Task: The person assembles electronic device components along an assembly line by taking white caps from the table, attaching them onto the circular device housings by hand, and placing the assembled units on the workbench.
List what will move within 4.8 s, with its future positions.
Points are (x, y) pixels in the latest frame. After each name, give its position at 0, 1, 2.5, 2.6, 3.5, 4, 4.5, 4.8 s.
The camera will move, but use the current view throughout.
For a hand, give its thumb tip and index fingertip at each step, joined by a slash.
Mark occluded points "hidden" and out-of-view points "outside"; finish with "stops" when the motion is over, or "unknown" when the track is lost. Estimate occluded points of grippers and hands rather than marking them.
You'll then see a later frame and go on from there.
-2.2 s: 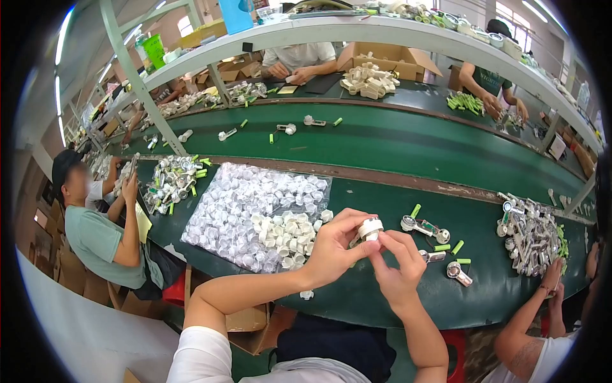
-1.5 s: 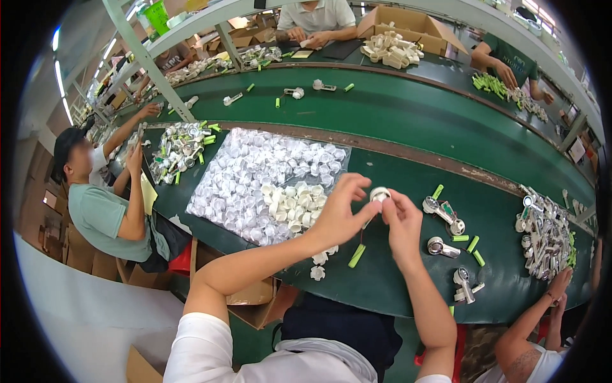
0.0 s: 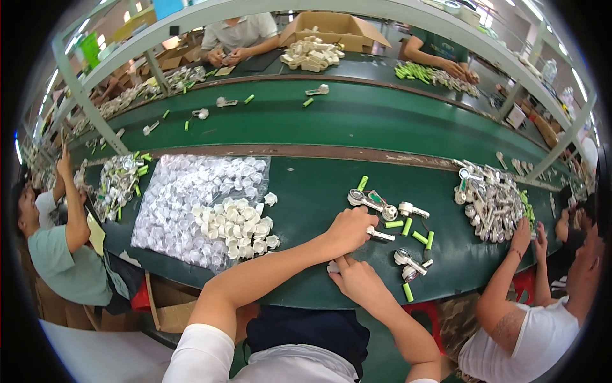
device housing with green battery: (378, 234) (292, 224) (290, 109) stops
device housing with green battery: (408, 261) (408, 261) (408, 261) (408, 261) (395, 251) (273, 193) (278, 215) (275, 217)
white plastic cap: (333, 267) (282, 227) (292, 105) stops
white plastic cap: hidden hidden (285, 198) (285, 201) (312, 265) (327, 230) (310, 222) (310, 221)
left hand: (366, 239)/(370, 228) (301, 242)/(302, 221) (308, 278)/(305, 267) (306, 272)/(303, 260) (402, 254)/(419, 241) (288, 174)/(307, 188) (288, 202)/(295, 213) (301, 227)/(296, 213)
right hand: (333, 273)/(336, 263) (311, 239)/(311, 220) (287, 206)/(290, 200) (290, 209)/(294, 206) (326, 262)/(326, 249) (326, 240)/(330, 222) (309, 233)/(314, 212) (308, 232)/(313, 213)

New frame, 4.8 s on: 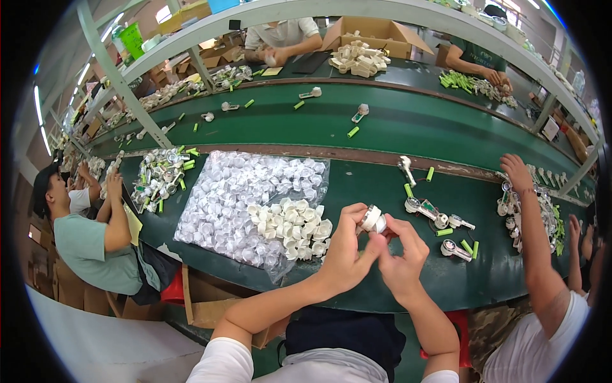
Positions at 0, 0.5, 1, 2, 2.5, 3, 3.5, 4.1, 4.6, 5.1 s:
device housing with green battery: (370, 219) (361, 229) (349, 237) (311, 227) (331, 271) (333, 243) (346, 213) (352, 213) (362, 90) (362, 90)
device housing with green battery: hidden hidden (360, 132) (360, 132) (360, 132) (360, 132) (360, 132) (360, 132) (340, 134) (350, 221)
white plastic cap: (379, 225) (374, 236) (366, 246) hidden hidden hidden hidden hidden hidden hidden
white plastic cap: hidden hidden hidden hidden (317, 205) (350, 209) (354, 215) (356, 211) (370, 88) (370, 88)
left hand: (374, 231)/(366, 217) (374, 245)/(366, 222) (364, 245)/(360, 231) (334, 235)/(336, 218) (328, 267)/(345, 256) (325, 237)/(345, 229) (350, 227)/(358, 216) (369, 227)/(366, 214) (354, 265)/(348, 242) (356, 238)/(340, 202)
right hand: (375, 236)/(384, 218) (372, 244)/(381, 228) (364, 248)/(366, 222) (365, 206)/(365, 202) (331, 212)/(325, 204) (353, 220)/(349, 209) (354, 240)/(360, 221) (373, 223)/(370, 208) (336, 147)/(338, 136) (358, 210)/(358, 207)

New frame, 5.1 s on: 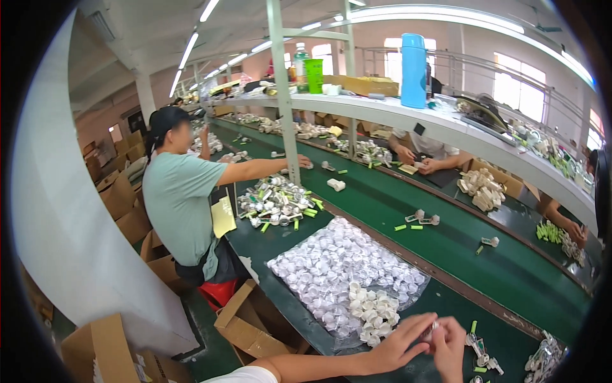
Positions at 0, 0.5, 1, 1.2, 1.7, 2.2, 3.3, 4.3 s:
device housing with green battery: (432, 331) (416, 353) (408, 351) (411, 350) (412, 341) (416, 336) (473, 232) (473, 232)
white plastic cap: hidden hidden (420, 340) (426, 345) (433, 338) (430, 337) (477, 232) (477, 232)
white plastic cap: hidden hidden hidden hidden outside outside outside (444, 346)
left hand: (424, 345)/(430, 315) (418, 366)/(427, 347) (413, 358)/(419, 344) (413, 357)/(420, 345) (411, 336)/(419, 332) (415, 348)/(416, 331) (366, 381)/(376, 371) (404, 370)/(416, 366)
right hand: (435, 325)/(435, 322) (391, 350)/(393, 343) (417, 343)/(420, 333) (424, 341)/(427, 333) (426, 345)/(435, 332) (413, 352)/(424, 340) (435, 322)/(442, 309) (429, 348)/(436, 342)

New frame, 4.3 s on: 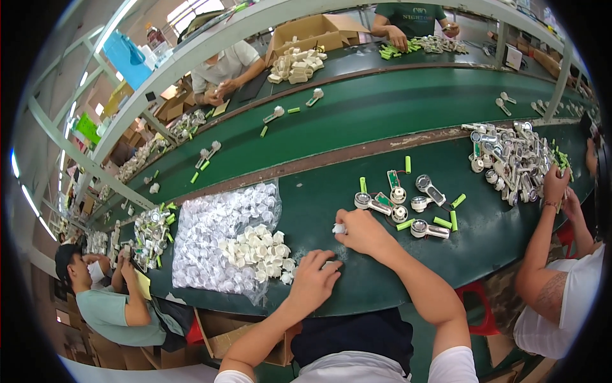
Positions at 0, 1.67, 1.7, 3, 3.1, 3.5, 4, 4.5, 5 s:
device housing with green battery: (369, 202) (321, 205) (321, 207) (296, 162) (285, 130) stops
device housing with green battery: (394, 209) (394, 209) (394, 209) (394, 209) (394, 209) (394, 209) (390, 209) (339, 194) (291, 187)
white plastic cap: (338, 228) (330, 205) (328, 207) (298, 153) (285, 132) stops
white plastic cap: hidden (324, 267) (324, 267) (324, 267) (324, 267) (327, 266) (346, 269) (333, 271) (341, 210)
left hand: (332, 273)/(338, 262) (324, 197)/(326, 203) (325, 198)/(325, 204) (314, 236)/(297, 223) (320, 258)/(311, 246) (336, 213)/(333, 205) (392, 224)/(394, 208) (344, 210)/(331, 191) (287, 184)/(287, 171)
right hand: (339, 235)/(341, 223) (344, 215)/(350, 199) (342, 217)/(349, 202) (340, 181)/(351, 160) (333, 202)/(337, 185) (333, 272)/(325, 258) (342, 269)/(349, 260) (345, 269)/(345, 269) (343, 217)/(343, 202)

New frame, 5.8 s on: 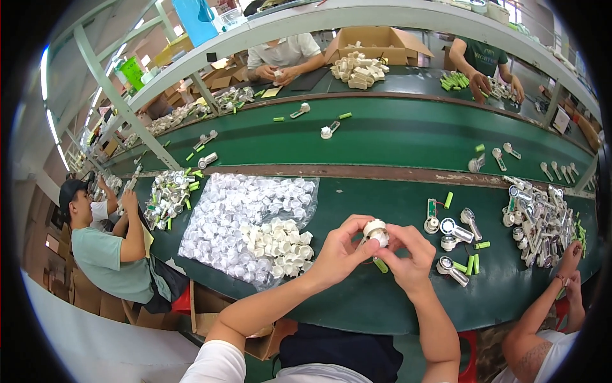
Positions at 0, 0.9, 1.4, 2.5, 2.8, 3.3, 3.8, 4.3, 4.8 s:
device housing with green battery: (373, 233) (349, 234) (346, 231) (318, 113) stops
device housing with green battery: (431, 216) (431, 216) (431, 216) (431, 219) (412, 193) (379, 201) (383, 215) (367, 221) (365, 237)
white plastic cap: (380, 238) (356, 241) (353, 230) (377, 117) stops
white plastic cap: hidden hidden hidden (344, 276) (346, 275) (396, 217) (390, 219) (375, 224) (372, 240)
left hand: (377, 242)/(380, 226) (369, 254)/(367, 232) (370, 240)/(362, 218) (429, 235)/(427, 214) (404, 200)/(402, 180) (369, 196)/(377, 187) (382, 222)/(385, 213) (377, 236)/(374, 214) (372, 254)/(369, 228)
right hand: (373, 249)/(383, 231) (371, 251)/(375, 233) (379, 232)/(377, 218) (336, 281)/(341, 262) (343, 279)/(341, 266) (385, 227)/(398, 209) (384, 228)/(391, 214) (377, 237)/(382, 218) (374, 244)/(374, 218)

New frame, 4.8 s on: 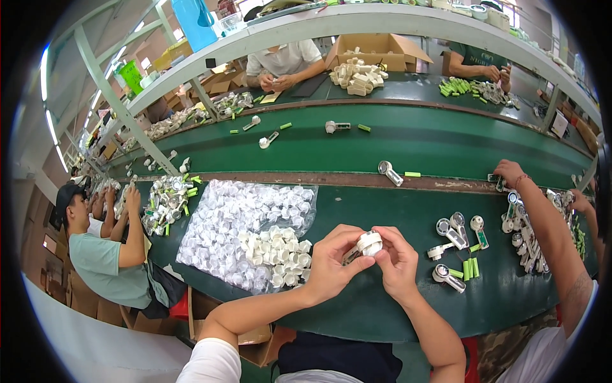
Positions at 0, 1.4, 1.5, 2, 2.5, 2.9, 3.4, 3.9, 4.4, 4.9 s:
device housing with green battery: (365, 245) (297, 125) stops
device housing with green battery: (390, 173) (373, 164) (374, 163) (328, 210) (361, 242) (357, 237) (361, 227) (345, 115) stops
device housing with green battery: hidden hidden hidden hidden hidden hidden hidden (459, 207) (465, 227) (449, 144)
white plastic cap: (373, 248) (297, 121) (297, 121) (297, 121) (297, 121) (297, 121) (297, 121) (297, 121) hidden hidden
white plastic cap: hidden (320, 283) (334, 279) (348, 269) (369, 239) (364, 241) (363, 226) (339, 114) stops
left hand: (372, 261)/(369, 236) (376, 159)/(372, 149) (376, 159)/(377, 149) (321, 191)/(335, 195) (348, 230)/(363, 228) (361, 246)/(358, 229) (359, 224)/(358, 221) (372, 145)/(356, 146) (475, 226)/(464, 212) (462, 146)/(452, 127)
right hand: (374, 251)/(374, 226) (325, 292)/(316, 283) (333, 283)/(328, 273) (349, 272)/(345, 258) (362, 251)/(370, 233) (362, 252)/(366, 234) (362, 244)/(367, 228) (312, 324)/(297, 314) (310, 315)/(298, 307) (323, 289)/(315, 276)

